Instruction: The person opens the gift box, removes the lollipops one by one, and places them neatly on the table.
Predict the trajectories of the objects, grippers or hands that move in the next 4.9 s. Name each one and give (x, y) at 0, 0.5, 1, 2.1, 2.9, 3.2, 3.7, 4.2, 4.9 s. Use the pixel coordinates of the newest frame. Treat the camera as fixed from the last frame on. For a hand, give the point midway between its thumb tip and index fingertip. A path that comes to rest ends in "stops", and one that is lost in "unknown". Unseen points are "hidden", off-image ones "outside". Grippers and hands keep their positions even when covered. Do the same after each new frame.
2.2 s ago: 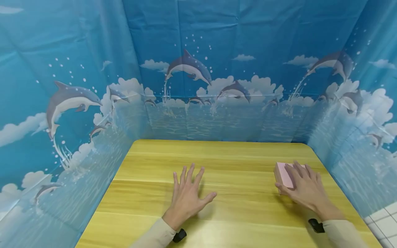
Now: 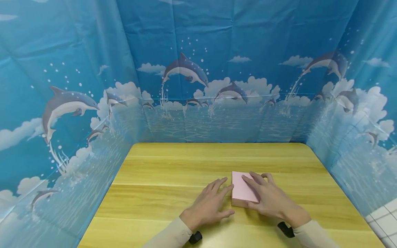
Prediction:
pink gift box lid: (246, 187) (235, 189) (228, 190) (225, 191) (225, 191) (225, 191) (224, 190) (223, 189) (222, 186)
pink gift box base: (244, 194) (235, 197) (227, 198) (225, 200) (225, 199) stops
left hand: (240, 197) (231, 199) (220, 199) (222, 195) (223, 192) (222, 192) (222, 192) (220, 190) (221, 188)
right hand: (248, 190) (240, 191) (231, 192) (237, 193) (238, 194) (237, 194) (237, 193) (236, 191) (236, 188)

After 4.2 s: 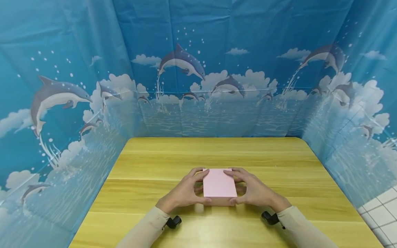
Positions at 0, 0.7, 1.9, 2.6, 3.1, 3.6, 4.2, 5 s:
pink gift box lid: (219, 183) (218, 180) (213, 169) (203, 164) (195, 158) (186, 159) (180, 165) (176, 174)
left hand: (217, 184) (217, 182) (212, 167) (198, 157) (191, 154) (183, 154) (176, 165) (172, 179)
right hand: (232, 185) (232, 182) (231, 163) (223, 160) (214, 160) (205, 162) (198, 171) (190, 186)

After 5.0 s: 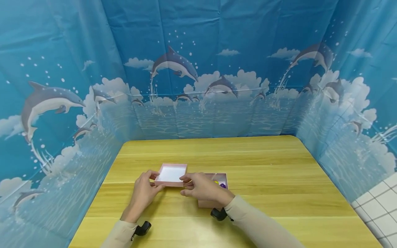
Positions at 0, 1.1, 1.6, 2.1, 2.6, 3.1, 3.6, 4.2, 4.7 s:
left hand: (168, 180) (184, 179) (207, 183) (213, 185) stops
right hand: (186, 187) (194, 184) (207, 176) (214, 182) (214, 193) (214, 195) stops

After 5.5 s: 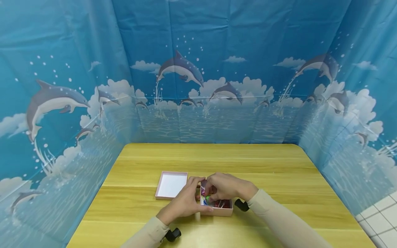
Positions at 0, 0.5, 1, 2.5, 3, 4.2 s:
green lollipop: (208, 198) (207, 194) (209, 187) (235, 173) stops
right hand: (213, 199) (212, 194) (214, 187) (240, 173) stops

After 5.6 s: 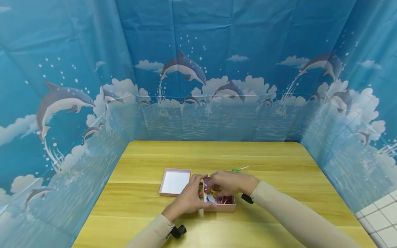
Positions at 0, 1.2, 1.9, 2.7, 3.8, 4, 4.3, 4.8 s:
yellow-orange lollipop: (214, 194) (217, 188) (220, 182) (224, 175) (237, 171) (238, 172) (238, 173) (236, 175)
right hand: (218, 195) (222, 191) (224, 184) (228, 177) (240, 173) (241, 173) stops

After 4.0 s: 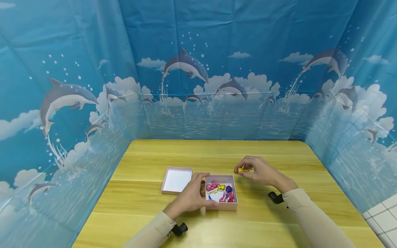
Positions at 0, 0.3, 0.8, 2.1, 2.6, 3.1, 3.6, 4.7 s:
right hand: (244, 172) (244, 173) (243, 174) (242, 175) (243, 176) (244, 175) (242, 172) (224, 181)

